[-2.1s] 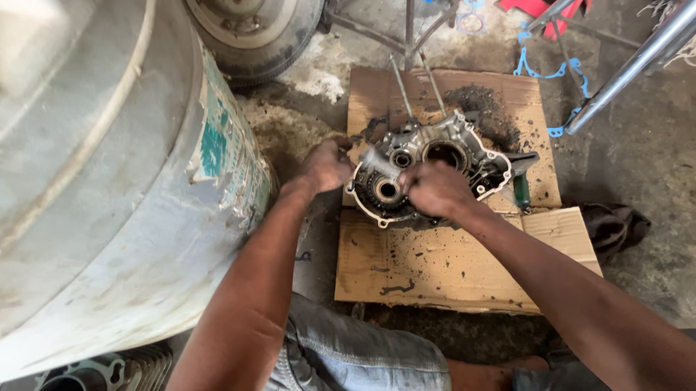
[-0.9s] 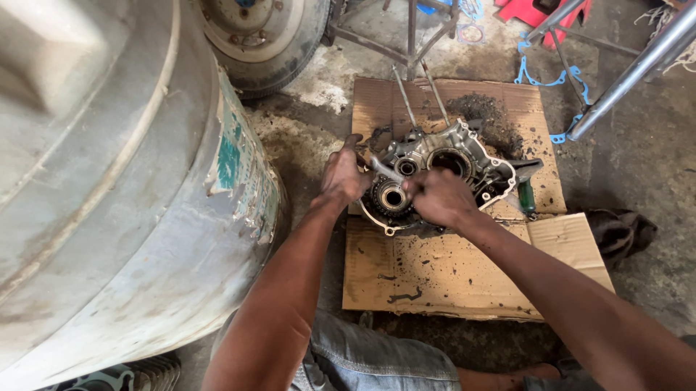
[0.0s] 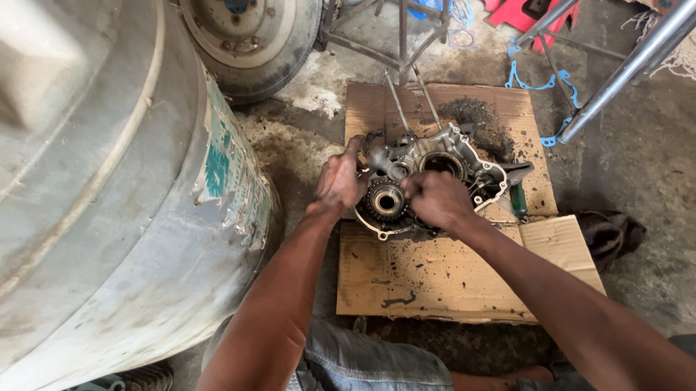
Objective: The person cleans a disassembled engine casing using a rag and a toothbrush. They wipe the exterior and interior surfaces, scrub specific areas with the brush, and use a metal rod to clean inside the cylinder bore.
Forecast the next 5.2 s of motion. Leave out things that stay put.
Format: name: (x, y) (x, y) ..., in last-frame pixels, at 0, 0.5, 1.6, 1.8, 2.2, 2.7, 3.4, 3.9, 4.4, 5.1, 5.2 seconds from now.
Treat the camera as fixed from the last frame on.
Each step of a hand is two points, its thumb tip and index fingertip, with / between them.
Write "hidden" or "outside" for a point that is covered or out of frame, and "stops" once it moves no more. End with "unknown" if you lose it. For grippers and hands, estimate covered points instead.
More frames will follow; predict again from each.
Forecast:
silver open-end wrench: (395, 174) (413, 149) (419, 144) (423, 139) (423, 141) (408, 163) (411, 149) (418, 143) (406, 157) (406, 168) (422, 145)
left hand: (355, 181)/(354, 134) (333, 174)/(338, 134) (356, 173)/(358, 159) (333, 167)/(313, 170) (335, 168)/(332, 130) (372, 180)/(360, 159) (364, 176)/(345, 175) stops
right hand: (417, 193)/(411, 193) (423, 170)/(424, 173) (430, 166)/(429, 168) (437, 168)/(435, 161) (431, 163)/(434, 166) (421, 171)/(437, 191) (425, 163)/(432, 174) (424, 155)/(429, 168) (424, 184)/(419, 183) (419, 182)/(429, 191) (429, 161)/(432, 167)

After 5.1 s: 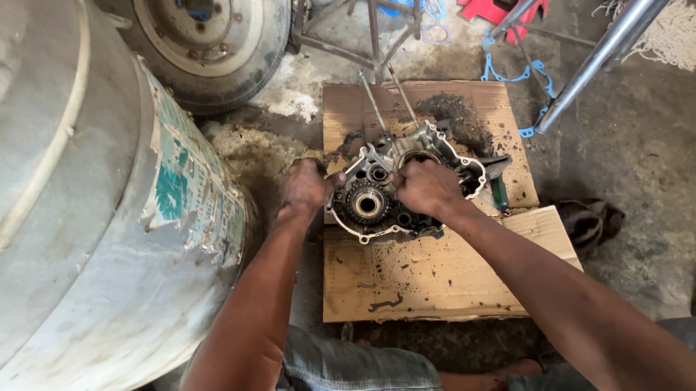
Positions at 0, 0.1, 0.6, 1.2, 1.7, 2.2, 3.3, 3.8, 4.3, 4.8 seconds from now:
silver open-end wrench: (385, 165) (399, 141) (402, 135) (401, 145) (411, 137) (414, 132) (410, 136) (414, 120) (410, 135) (402, 152)
right hand: (399, 179)/(410, 187) (406, 157)/(411, 163) (406, 155)/(413, 158) (420, 159)/(422, 159) (427, 154)/(436, 160) (428, 151)/(433, 156) (421, 152)/(424, 158) (417, 146)/(424, 147) (417, 161)/(422, 163) (416, 160)/(428, 172)

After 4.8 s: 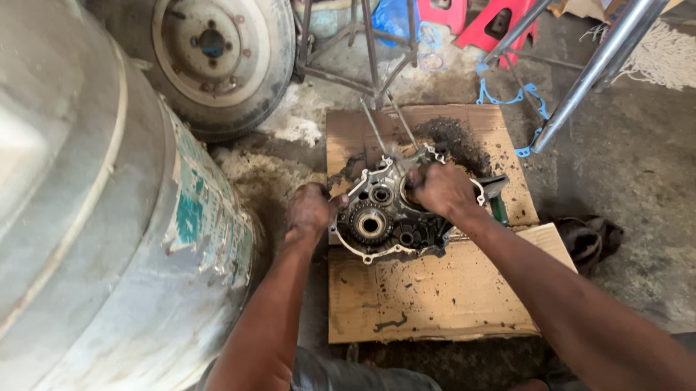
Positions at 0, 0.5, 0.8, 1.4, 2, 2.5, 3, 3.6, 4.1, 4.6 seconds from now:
silver open-end wrench: (402, 168) (411, 145) (401, 167) (406, 153) (414, 138) (415, 136) (411, 154) (389, 167) (385, 165) (384, 164)
right hand: (416, 176)/(428, 187) (418, 162)/(421, 168) (420, 184)/(428, 188) (421, 177)/(425, 172) (420, 162)/(423, 167) (421, 157)/(424, 163) (415, 170)/(428, 179) (403, 175)/(410, 188) (401, 177)/(405, 183) (399, 177)/(403, 182)

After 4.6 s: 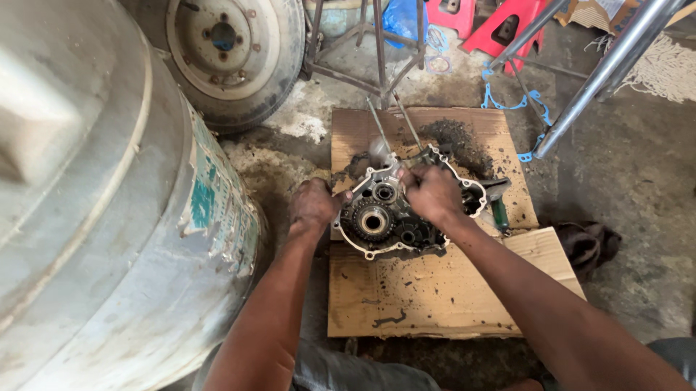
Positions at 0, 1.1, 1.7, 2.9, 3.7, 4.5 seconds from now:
silver open-end wrench: (391, 162) (431, 207) (480, 289) stops
dark brown rag: (585, 247) (585, 247) (585, 247) (449, 225) (452, 212) (439, 230)
left hand: (352, 195)/(329, 199) (362, 216)/(348, 203) (402, 230)/(391, 212) (399, 204)/(381, 188) (383, 201)/(374, 185) (358, 218)/(332, 222)
right hand: (404, 176)/(407, 182) (446, 213)/(454, 214) (488, 272)/(491, 277) (446, 248)/(435, 229) (473, 221)/(441, 211) (436, 255)/(402, 250)

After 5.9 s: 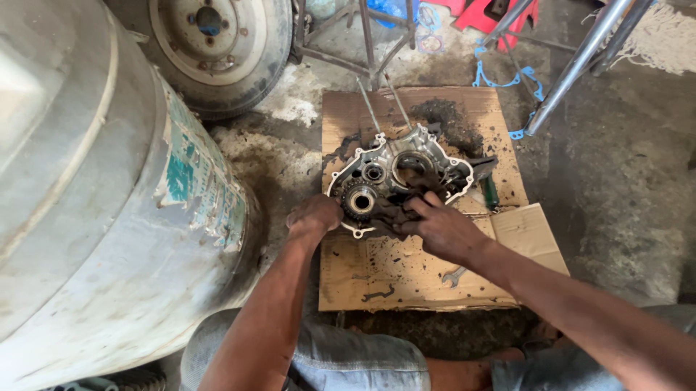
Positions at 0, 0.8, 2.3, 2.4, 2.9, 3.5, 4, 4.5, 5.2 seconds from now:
dark brown rag: (402, 212) (406, 205) (508, 235) (507, 236) (515, 234) (536, 242) (517, 249) (501, 249) (466, 214)
flat metal scraper blade: (475, 195) (475, 195) (475, 195) (475, 195) (475, 195) (501, 199) (487, 213) (487, 198) (415, 189)
left hand: (338, 204)/(325, 207) (337, 199)/(321, 206) (328, 199)/(316, 208) (328, 199)/(314, 208) (337, 204)/(318, 174) (341, 203)/(316, 196) (411, 207)/(395, 198) (396, 203)/(384, 195) (379, 184)/(387, 180)
right hand: (436, 230)/(399, 228) (455, 217)/(411, 220) (495, 212)/(510, 205) (492, 212)/(509, 204) (505, 205)/(512, 182) (507, 224)/(521, 215) (495, 217)/(516, 217) (481, 214)/(495, 212) (457, 182)/(452, 178)

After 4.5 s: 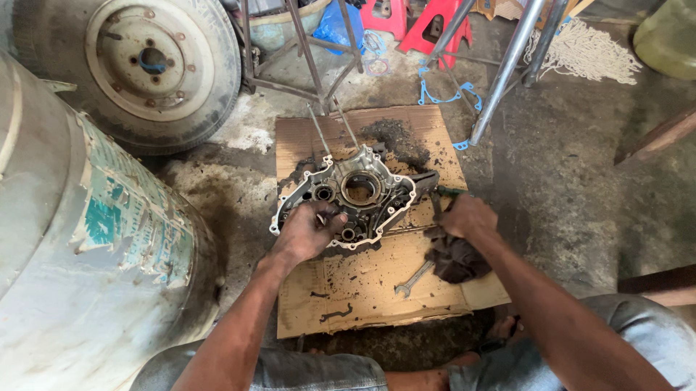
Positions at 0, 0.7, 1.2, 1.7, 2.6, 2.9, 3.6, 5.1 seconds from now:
dark brown rag: (457, 254) (411, 226) (375, 223) (376, 215) (364, 222) (372, 216) (423, 183) (386, 204)
flat metal scraper blade: (437, 207) (360, 207) (371, 177) (340, 183) (369, 184) (399, 235) (363, 195) (400, 238)
left hand: (346, 221)/(337, 214) (329, 204)/(338, 200) (361, 218)/(365, 222) (356, 238)/(355, 217) (372, 248)/(378, 249) (404, 266)/(401, 272) (375, 232)/(378, 242) (406, 283)/(406, 292)
right hand: (435, 222)/(449, 219) (399, 197)/(397, 193) (369, 225)/(361, 213) (374, 215)/(367, 194) (367, 225)/(365, 214) (399, 185)/(410, 164) (459, 175)/(447, 152) (396, 191)/(398, 174)

